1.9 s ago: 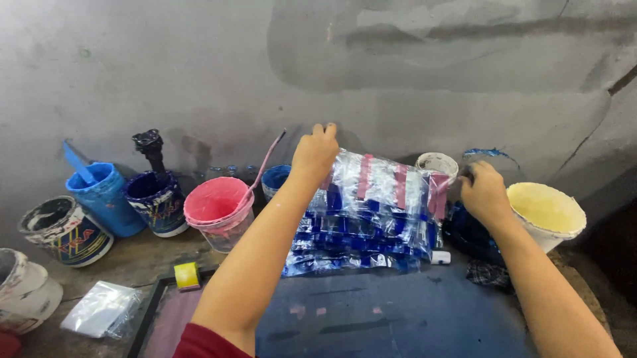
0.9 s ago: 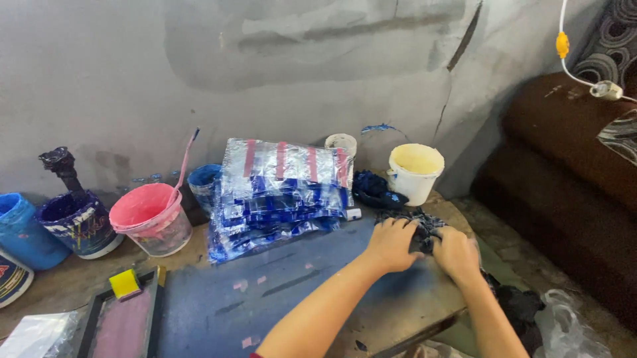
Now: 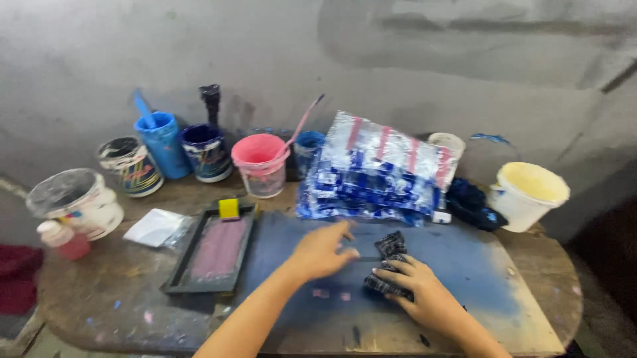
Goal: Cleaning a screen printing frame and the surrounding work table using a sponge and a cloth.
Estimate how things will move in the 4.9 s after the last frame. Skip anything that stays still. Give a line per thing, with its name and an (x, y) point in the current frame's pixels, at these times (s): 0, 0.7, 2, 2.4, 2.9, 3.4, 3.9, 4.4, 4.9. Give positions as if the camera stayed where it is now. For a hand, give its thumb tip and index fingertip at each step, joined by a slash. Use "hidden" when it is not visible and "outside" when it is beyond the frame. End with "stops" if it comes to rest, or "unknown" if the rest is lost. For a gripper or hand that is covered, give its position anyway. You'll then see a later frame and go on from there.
dark plaid cloth: (390, 271) (314, 242) (341, 251) (314, 243) (367, 251) (427, 254) (334, 248) (317, 260) (358, 285)
left hand: (358, 253)/(356, 228) (283, 248)/(293, 237) (286, 243)/(294, 246) (283, 248)/(292, 238) (286, 252)/(295, 236) (285, 248)/(297, 231) (282, 246)/(295, 231) (286, 246)/(297, 229) (281, 249)/(296, 229)
right hand: (388, 295)/(374, 273) (317, 248)/(308, 239) (339, 254)/(330, 241) (318, 245)/(309, 237) (371, 254)/(356, 244) (427, 263)/(415, 249) (339, 251)/(329, 242) (298, 284)/(304, 274) (346, 311)/(331, 299)

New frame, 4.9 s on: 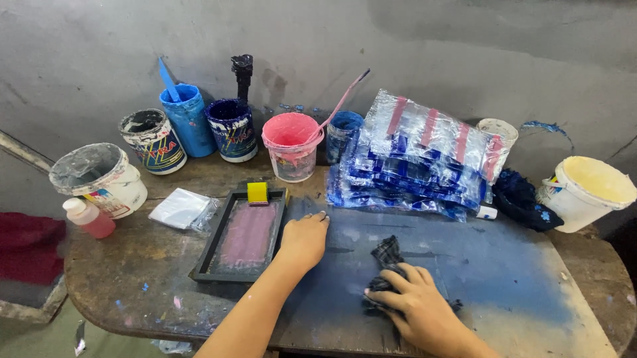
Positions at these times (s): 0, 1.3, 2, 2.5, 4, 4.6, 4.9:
dark plaid cloth: (392, 278) (360, 281) (428, 287) (497, 300) (472, 302) (447, 294) (380, 285)
right hand: (385, 308)/(368, 294) (344, 297)/(333, 282) (414, 310)/(401, 286) (478, 315)/(476, 296) (463, 328)/(445, 302) (437, 315)/(420, 293) (379, 305)/(357, 287)

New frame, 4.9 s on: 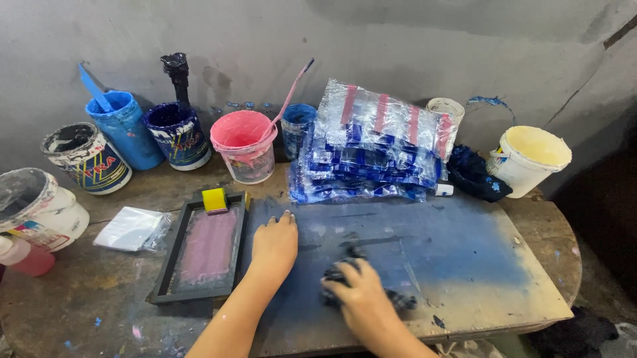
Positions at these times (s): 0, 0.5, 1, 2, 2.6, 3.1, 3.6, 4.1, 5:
dark plaid cloth: (348, 275) (353, 239) (459, 223) (313, 236) (381, 302) (442, 282) (318, 281) (348, 285) (359, 283)
left hand: (285, 237)/(291, 216) (280, 239)/(291, 218) (282, 238)/(291, 219) (280, 233)/(289, 220) (277, 237)/(291, 215) (276, 265)/(292, 238) (267, 293)/(279, 253) (258, 295)/(273, 253) (263, 296)/(275, 255)
right hand: (350, 295)/(326, 281) (362, 253)/(340, 238) (462, 238)/(455, 225) (310, 254)/(298, 244) (399, 332)/(359, 298) (443, 305)/(427, 269) (332, 309)/(300, 274) (359, 312)/(329, 283) (365, 308)/(342, 272)

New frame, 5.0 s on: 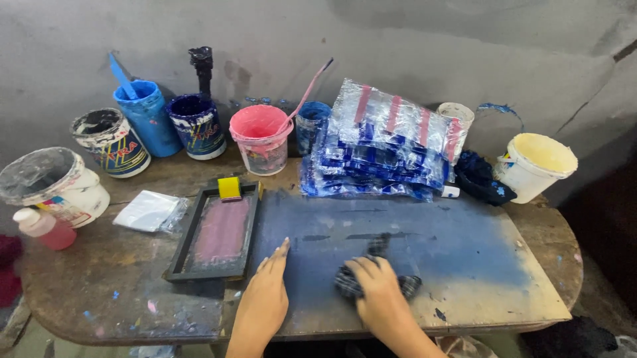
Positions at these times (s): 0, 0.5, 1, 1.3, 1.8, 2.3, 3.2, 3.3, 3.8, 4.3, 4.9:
dark plaid cloth: (365, 274) (272, 279) (372, 219) (454, 234) (533, 255) (506, 257) (321, 230) (308, 236) (346, 285) (454, 256) (527, 236)
left hand: (273, 279)/(286, 242) (241, 275)/(245, 248) (315, 278)/(313, 249) (313, 278)/(308, 249) (312, 277)/(306, 250) (308, 275)/(304, 249) (296, 266)/(281, 236) (294, 267)/(276, 235) (302, 270)/(286, 242) (309, 276)/(288, 247) (309, 276)/(288, 247)
right hand: (369, 298)/(349, 262) (284, 307)/(248, 284) (378, 232)/(367, 204) (447, 240)/(451, 219) (531, 267)/(536, 253) (501, 273)/(501, 241) (315, 250)/(300, 218) (305, 261)/(285, 226) (362, 318)/(318, 290) (459, 283)/(433, 245) (534, 259)/(529, 226)

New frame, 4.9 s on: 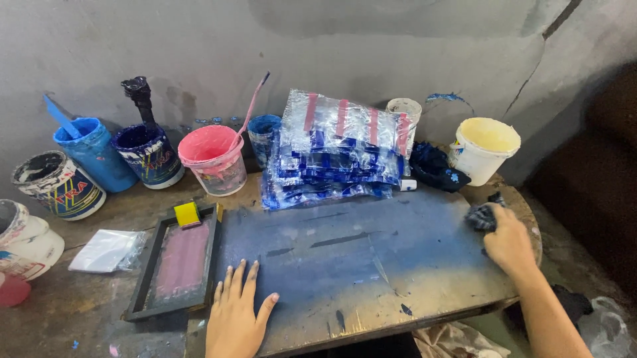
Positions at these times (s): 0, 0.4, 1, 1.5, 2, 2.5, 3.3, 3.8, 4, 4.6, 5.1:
dark plaid cloth: (486, 216) (478, 206) hidden hidden hidden hidden hidden hidden hidden hidden (494, 206)
white packet of plastic bags: (108, 252) (108, 252) (108, 252) (101, 246) (91, 245) (89, 245) (95, 245) (104, 246) (97, 247) (114, 239) (117, 240)
plain clear plastic bag: hidden hidden hidden hidden hidden hidden hidden hidden hidden (231, 223) (345, 224)
left hand: (277, 290)/(255, 264) (277, 291)/(255, 264) (230, 291)/(228, 270) (126, 250)/(122, 250) (79, 250)/(82, 248) (88, 249)/(74, 243) (103, 256)/(87, 249) (109, 253)/(101, 249) (104, 255)/(94, 253) (102, 263)/(100, 252) (304, 241)/(306, 231)
right hand: (495, 237)/(486, 206) (474, 220)/(478, 195) (332, 227)/(327, 211) (140, 250)/(139, 252) (122, 239)/(123, 244) (110, 238)/(110, 242) (111, 243)/(108, 241) (106, 242)/(106, 242) (103, 252)/(104, 253) (260, 170)/(257, 173) (358, 212)/(353, 210)

